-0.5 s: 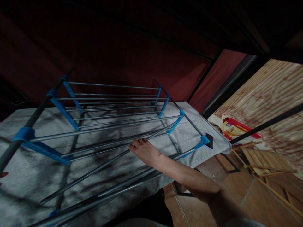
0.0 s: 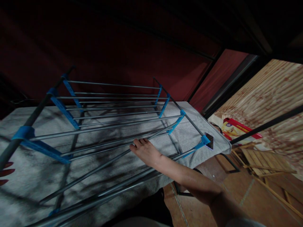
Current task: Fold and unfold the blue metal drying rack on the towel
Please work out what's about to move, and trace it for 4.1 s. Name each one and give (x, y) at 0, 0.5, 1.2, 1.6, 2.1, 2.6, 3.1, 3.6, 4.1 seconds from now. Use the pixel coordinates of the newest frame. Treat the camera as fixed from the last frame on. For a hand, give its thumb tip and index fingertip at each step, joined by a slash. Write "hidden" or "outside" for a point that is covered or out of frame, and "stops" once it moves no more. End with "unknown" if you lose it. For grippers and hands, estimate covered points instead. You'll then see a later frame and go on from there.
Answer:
blue and gray metal drying rack: (116, 128) (116, 128) (111, 133) (112, 131) (113, 132) (109, 131) (111, 131) (117, 130) (120, 132)
thin metal rod: (122, 154) (121, 147) (128, 141) (128, 140) (124, 141) (121, 140) (121, 140) (122, 140) (120, 144)
right hand: (136, 149)/(134, 149) (139, 143)/(132, 142) (139, 136)/(129, 134) (140, 136)/(130, 133) (88, 149)/(81, 146) (57, 157)/(62, 151) (57, 154)/(64, 149) (59, 154)/(69, 150) (138, 158)/(133, 157)

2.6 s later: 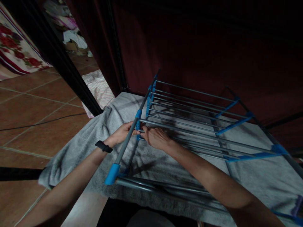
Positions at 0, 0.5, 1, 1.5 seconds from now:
left hand: (142, 134)/(142, 129) (143, 132)/(139, 131) (141, 132)/(141, 128) (134, 139)/(133, 131)
right hand: (143, 134)/(143, 130) (142, 132)/(143, 129) (142, 132)/(145, 131) (197, 171)/(190, 166)

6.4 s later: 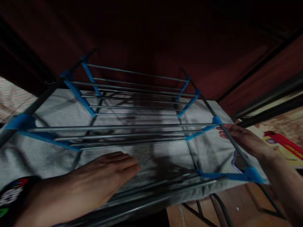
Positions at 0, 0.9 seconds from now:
left hand: (119, 178)/(143, 170) (169, 140)/(174, 138)
right hand: (225, 132)/(221, 127) (199, 141)/(197, 134)

